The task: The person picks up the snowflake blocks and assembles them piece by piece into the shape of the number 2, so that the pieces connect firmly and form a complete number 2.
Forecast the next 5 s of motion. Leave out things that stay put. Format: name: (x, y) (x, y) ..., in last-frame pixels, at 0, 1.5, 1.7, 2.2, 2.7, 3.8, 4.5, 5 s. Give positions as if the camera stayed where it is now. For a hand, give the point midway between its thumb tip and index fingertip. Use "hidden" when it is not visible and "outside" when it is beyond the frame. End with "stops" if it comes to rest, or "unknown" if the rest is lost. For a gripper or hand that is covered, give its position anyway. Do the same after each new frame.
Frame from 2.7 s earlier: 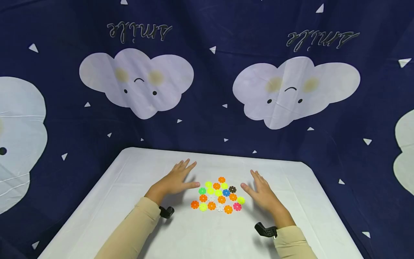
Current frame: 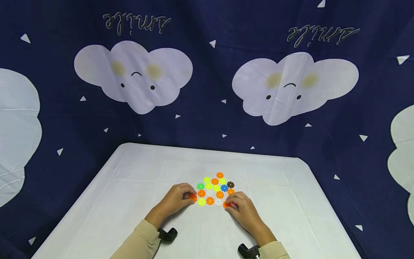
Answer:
orange snowflake block: (193, 198) (203, 194) (206, 195) (211, 197) (211, 198) (207, 193) (203, 188) (200, 186)
orange snowflake block: (227, 204) (217, 201) (215, 199) (216, 197) (216, 198) (213, 196) (208, 191) (205, 189)
left hand: (196, 199) (203, 194) (205, 195) (210, 196) (210, 197) (213, 196) (209, 192) (206, 191)
right hand: (226, 207) (218, 202) (217, 201) (217, 199) (217, 201) (216, 198) (228, 190) (240, 195)

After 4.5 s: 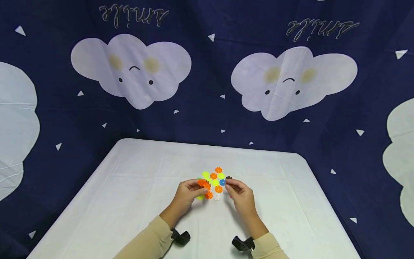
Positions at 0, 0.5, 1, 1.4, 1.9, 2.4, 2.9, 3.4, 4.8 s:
yellow snowflake block: (238, 189) (238, 189) (242, 192) (233, 190) (222, 192) (217, 195) (214, 196) (214, 197) (212, 193)
right hand: (226, 185) (238, 189) (238, 192) (231, 190) (222, 193) (217, 197) (214, 198) (213, 197) (216, 193)

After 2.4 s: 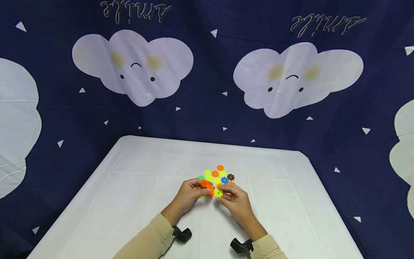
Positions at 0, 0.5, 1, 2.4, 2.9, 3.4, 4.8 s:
yellow snowflake block: (219, 193) (216, 194) (216, 195) (214, 191) (212, 189) stops
pink snowflake block: (234, 194) (234, 194) (234, 194) (234, 194) (234, 194) (236, 193) (220, 192)
right hand: (218, 195) (216, 196) (215, 196) (218, 192) (237, 191) (234, 195) (221, 194)

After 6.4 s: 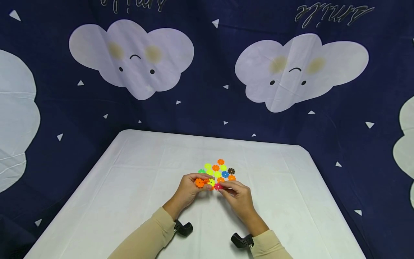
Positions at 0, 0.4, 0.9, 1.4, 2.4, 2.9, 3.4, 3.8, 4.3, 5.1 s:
yellow snowflake block: (212, 182) (212, 183) (213, 184) (213, 184) (211, 181) (208, 177) stops
pink snowflake block: (217, 186) (217, 187) (217, 187) (218, 187) (217, 185) (214, 181) stops
orange snowflake block: (232, 178) (232, 178) (232, 178) (232, 178) (232, 178) (232, 178) (232, 178) (227, 179) (220, 181) (218, 182)
left hand: (212, 184) (212, 184) (212, 186) (212, 187) (213, 181) (211, 178) stops
right hand: (220, 188) (218, 189) (219, 190) (219, 190) (218, 187) (235, 180) (231, 178) (226, 180) (221, 183) (221, 183)

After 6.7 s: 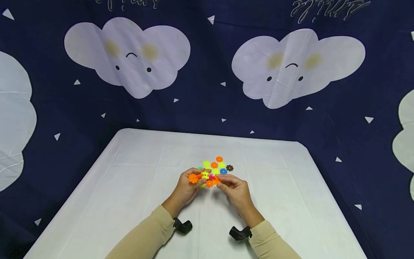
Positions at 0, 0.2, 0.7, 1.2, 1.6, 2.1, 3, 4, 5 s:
orange snowflake block: (193, 178) (193, 180) (190, 187) (188, 186) (190, 186) (188, 181) (190, 179) (189, 178) (186, 176)
orange snowflake block: (199, 176) (199, 177) (195, 183) (192, 181) (193, 182) (192, 178) (194, 176) (194, 175) (191, 173)
yellow snowflake block: (205, 175) (205, 174) (200, 178) (196, 176) (196, 177) (196, 173) (198, 173) (198, 173) (195, 171)
pink snowflake block: (212, 177) (212, 176) (207, 178) (203, 174) (203, 175) (203, 172) (205, 174) (205, 173) (202, 172)
orange snowflake block: (216, 181) (217, 180) (212, 180) (208, 175) (208, 176) (208, 174) (209, 176) (210, 176) (207, 174)
white snowflake block: (218, 185) (218, 185) (218, 185) (218, 185) (218, 185) (216, 181) (213, 181) (213, 181) (210, 176)
left hand: (206, 176) (208, 174) (214, 180) (209, 174) (209, 174) (208, 174) (209, 176) (210, 177) (207, 172)
right hand: (219, 182) (219, 181) (215, 182) (224, 178) (217, 185) (216, 182) (214, 183) (214, 184) (222, 171)

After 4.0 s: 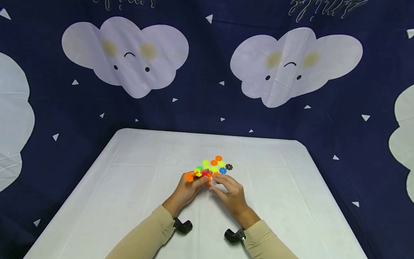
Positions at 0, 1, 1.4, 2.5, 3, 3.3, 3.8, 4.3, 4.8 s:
orange snowflake block: (189, 177) (185, 175) (186, 175) (185, 181) (188, 183) (186, 182) (189, 187) (191, 198) (187, 192)
orange snowflake block: (193, 174) (190, 173) (190, 172) (188, 176) (189, 178) (189, 177) (191, 181) (191, 191) (186, 186)
yellow snowflake block: (197, 172) (194, 170) (194, 170) (190, 171) (191, 172) (191, 172) (191, 175) (190, 184) (185, 179)
pink snowflake block: (204, 173) (202, 171) (202, 170) (196, 168) (198, 169) (197, 170) (197, 172) (194, 179) (190, 175)
orange snowflake block: (210, 176) (206, 173) (206, 173) (202, 169) (203, 169) (203, 170) (201, 170) (197, 175) (193, 172)
white snowflake block: (212, 180) (210, 176) (210, 175) (207, 172) (208, 171) (208, 172) (207, 170) (205, 174) (200, 170)
blue snowflake block: (223, 170) (221, 171) (221, 171) (213, 174) (213, 174) (212, 174) (212, 173) (210, 175) (206, 172)
left hand: (209, 176) (206, 171) (206, 171) (202, 168) (202, 168) (203, 169) (205, 168) (209, 173) (204, 170)
right hand: (213, 183) (221, 170) (219, 171) (214, 177) stops

